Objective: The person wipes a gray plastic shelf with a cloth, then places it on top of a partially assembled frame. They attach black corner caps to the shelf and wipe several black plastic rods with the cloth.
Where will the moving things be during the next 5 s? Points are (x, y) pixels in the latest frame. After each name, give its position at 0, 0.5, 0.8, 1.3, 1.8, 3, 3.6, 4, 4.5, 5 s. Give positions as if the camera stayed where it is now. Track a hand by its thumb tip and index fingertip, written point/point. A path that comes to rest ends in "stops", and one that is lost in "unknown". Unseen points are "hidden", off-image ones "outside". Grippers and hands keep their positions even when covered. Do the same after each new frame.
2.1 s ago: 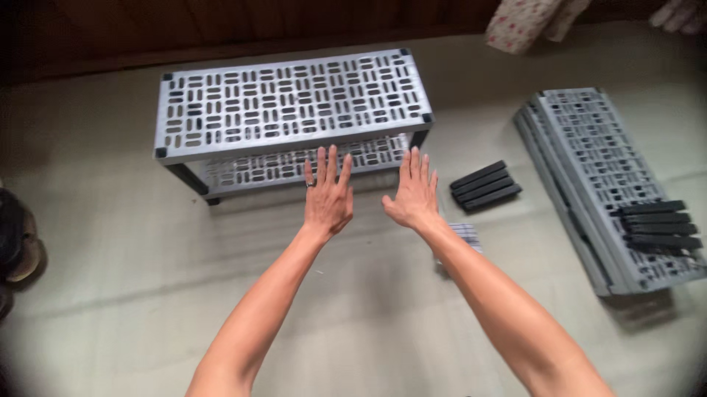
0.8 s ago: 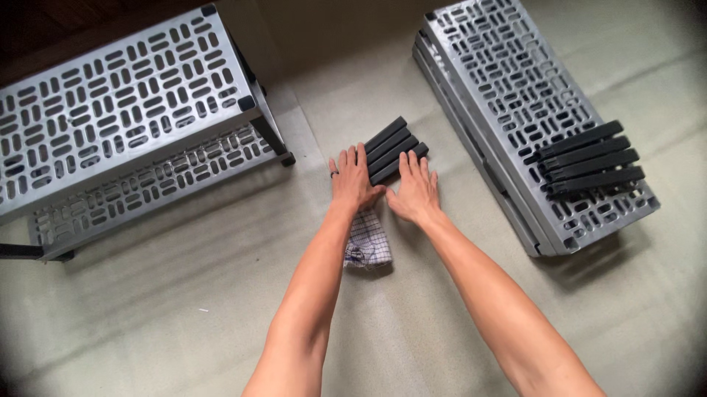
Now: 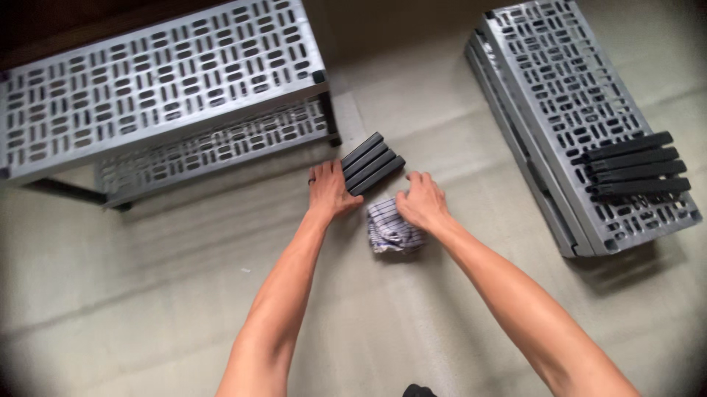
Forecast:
checkered cloth: (392, 226) (387, 235) (361, 243) (305, 254) (311, 243) (306, 212) (211, 242) (129, 277) (148, 256) (186, 235)
black plastic rod: (376, 178) (297, 228) (271, 245) (237, 271) (241, 279) (280, 254) (147, 303) (105, 296) (89, 291) (116, 278)
black plastic rod: (370, 170) (294, 217) (270, 233) (242, 255) stops
black plastic rod: (365, 161) (289, 208) (265, 224) (236, 247) (236, 249) (238, 243) stops
black plastic rod: (360, 151) (283, 199) (256, 216) (226, 240) (226, 238) (226, 238) (226, 238) hidden hidden hidden
left hand: (360, 201)/(338, 159) (299, 239)/(271, 202) (279, 256)/(250, 221) (259, 277)/(223, 241) (267, 280)/(254, 268) (298, 251)/(295, 235) (221, 272)/(218, 249) (201, 252)/(195, 235) (199, 248)/(189, 227) (186, 234)/(194, 232)
right hand: (402, 193)/(412, 176) (396, 225)/(419, 205) (377, 226)/(387, 215) (330, 228)/(332, 219) (336, 225)/(336, 218) (347, 213)/(325, 184) (288, 223)/(266, 193) (239, 256)/(202, 226) (247, 234)/(226, 197) (271, 216)/(257, 174)

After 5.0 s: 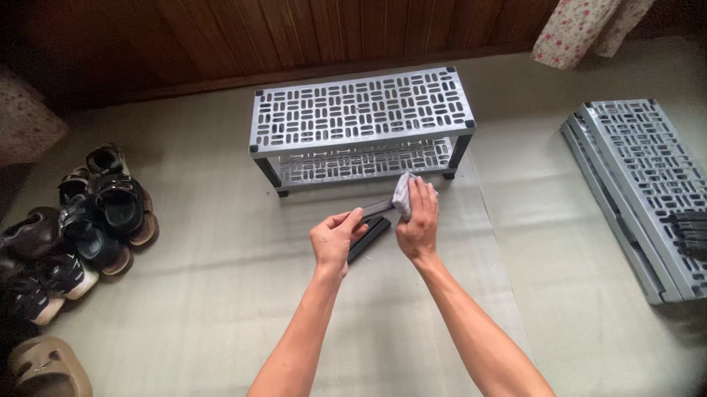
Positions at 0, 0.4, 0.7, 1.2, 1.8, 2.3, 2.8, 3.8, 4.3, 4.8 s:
checkered cloth: (404, 195) (382, 207) (394, 193) (394, 190) (396, 201) (388, 205) (358, 216) (379, 199) (380, 197) (400, 188)
black plastic rod: (374, 208) (357, 218) (367, 214) (369, 217) (389, 200) (386, 203) (343, 215) (359, 212) (363, 220) (378, 210)
left hand: (357, 211)/(356, 213) (347, 210)/(346, 214) (351, 215)/(351, 215) (355, 221)/(361, 227) (378, 231)/(369, 221) (377, 231)/(369, 224) (328, 196)/(345, 215) (356, 214)/(360, 202) (370, 227)/(365, 207) (367, 230)/(369, 208)
right hand: (409, 213)/(411, 178) (373, 221)/(361, 206) (391, 205)/(398, 177) (391, 201)/(386, 177) (404, 191)/(395, 186) (379, 205)/(383, 198) (366, 229)/(356, 203) (385, 218)/(370, 200) (383, 210)/(378, 188) (411, 204)/(403, 178)

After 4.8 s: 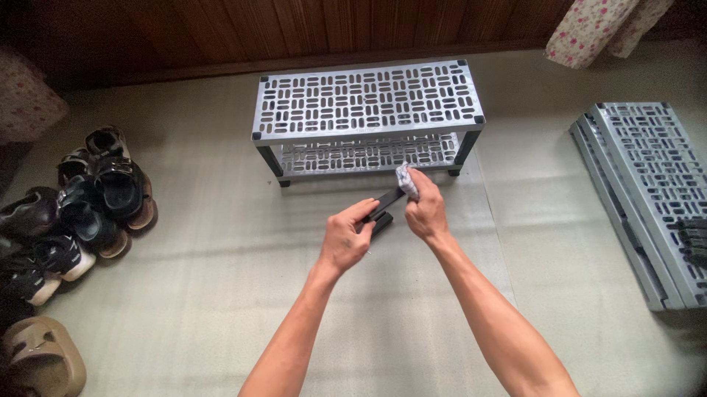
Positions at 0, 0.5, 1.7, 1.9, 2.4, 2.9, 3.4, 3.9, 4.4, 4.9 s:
checkered cloth: (407, 181) (385, 186) (413, 180) (412, 191) (400, 192) (366, 206) (395, 203) (400, 206) (390, 203) (409, 182)
black plastic rod: (384, 202) (370, 207) (386, 201) (392, 198) (388, 208) (350, 205) (369, 204) (375, 207) (361, 197) (351, 165)
left hand: (372, 221)/(375, 199) (357, 217)/(367, 198) (373, 217)/(369, 200) (374, 218)/(368, 201) (376, 210)/(364, 198) (348, 195)/(347, 191) (357, 204)/(348, 197) (379, 213)/(363, 200) (377, 205)/(371, 200) (353, 160)/(358, 169)
right hand: (416, 197)/(410, 170) (396, 208)/(386, 179) (422, 199)/(418, 170) (420, 190)/(416, 175) (391, 189)/(394, 181) (353, 222)/(359, 189) (397, 199)/(396, 191) (400, 200)/(398, 198) (388, 203)/(389, 194) (409, 180)/(411, 173)

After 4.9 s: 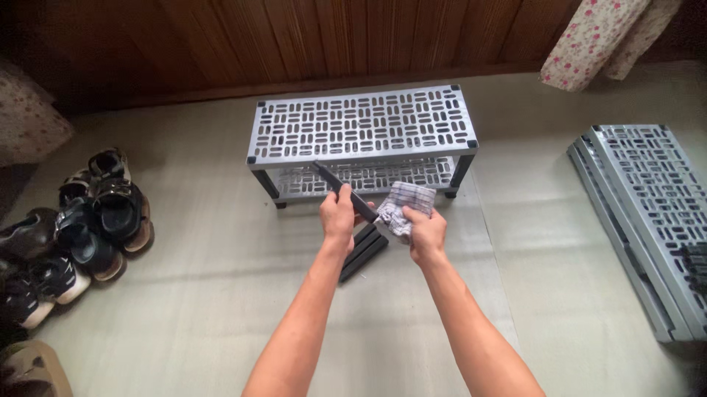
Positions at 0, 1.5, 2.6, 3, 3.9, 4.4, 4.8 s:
checkered cloth: (405, 208) (413, 190) (404, 253) (425, 231) (391, 236) (393, 232) (389, 240)
black plastic rod: (346, 193) (384, 135) stops
black plastic rod: (365, 259) (365, 259) (367, 262) (383, 249) (375, 255) (376, 250) (368, 256)
left hand: (348, 188)/(353, 196) (359, 177)/(354, 186) (356, 285)/(350, 276) (367, 269)/(360, 257) (371, 267)/(367, 250) (367, 262)/(366, 249) (355, 248)/(366, 256)
right hand: (405, 207)/(407, 199) (419, 187)/(420, 179) (405, 249)/(407, 242) (426, 242)/(426, 224) (398, 253)/(389, 228) (406, 252)/(397, 225) (391, 262)/(378, 240)

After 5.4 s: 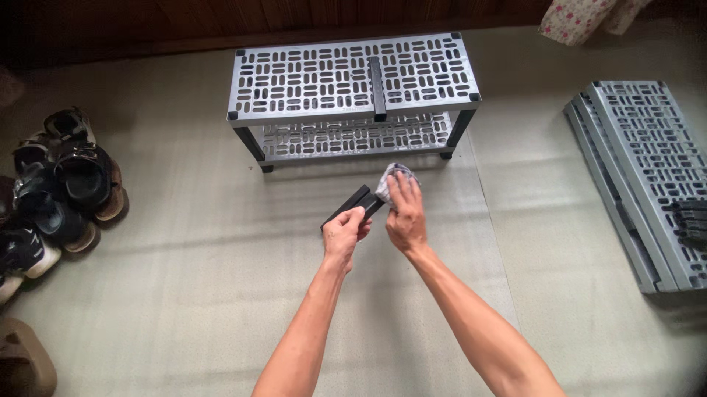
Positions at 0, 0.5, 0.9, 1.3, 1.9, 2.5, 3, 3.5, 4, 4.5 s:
checkered cloth: (393, 182) (389, 178) (378, 186) (398, 184) (388, 192) (379, 189) (372, 183) (390, 172) (393, 183) (369, 180)
black plastic rod: (372, 207) (364, 213) (360, 210) (377, 199) (377, 207) (360, 204) (352, 206) (370, 203) (372, 202) (351, 208)
left hand: (359, 209)/(364, 210) (347, 209)/(358, 222) (347, 204)/(358, 213) (360, 211)/(367, 215) (361, 188)/(356, 193) (345, 193)/(354, 201) (342, 194)/(358, 198) (369, 209)/(358, 194) (370, 213)/(364, 199) (359, 208)/(356, 188)
right hand: (397, 207)/(391, 177) (391, 195)/(379, 175) (384, 213)/(372, 188) (395, 205)/(401, 173) (370, 202)/(376, 186) (390, 204)/(378, 182) (377, 207)/(363, 185) (394, 192)/(387, 163) (402, 201)/(393, 173) (374, 200)/(365, 177)

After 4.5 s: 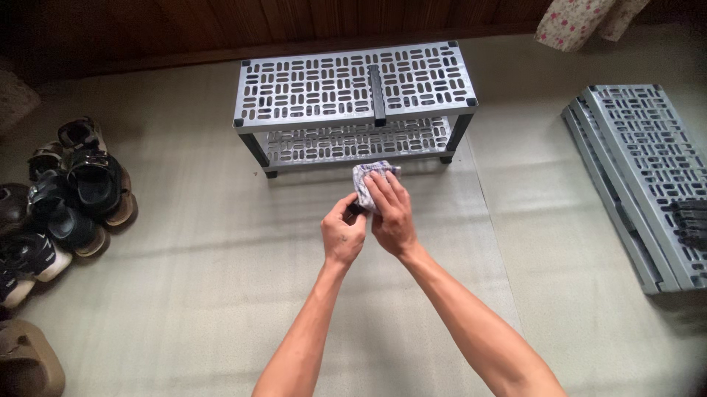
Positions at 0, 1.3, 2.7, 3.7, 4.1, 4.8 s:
checkered cloth: (372, 183) (405, 181) (379, 187) (387, 199) (389, 198) (390, 190)
black plastic rod: (355, 210) (368, 197) (376, 191) (364, 193) (361, 196) (352, 140)
left hand: (363, 211)/(359, 191) (354, 213)/(345, 199) (361, 198)/(349, 187) (335, 196)/(333, 188) (347, 201)/(339, 192) (355, 138)/(336, 128)
right hand: (377, 203)/(369, 180) (409, 184)/(408, 170) (372, 194)/(370, 181) (409, 188)/(388, 184) (389, 193)/(389, 187) (392, 188)/(392, 182)

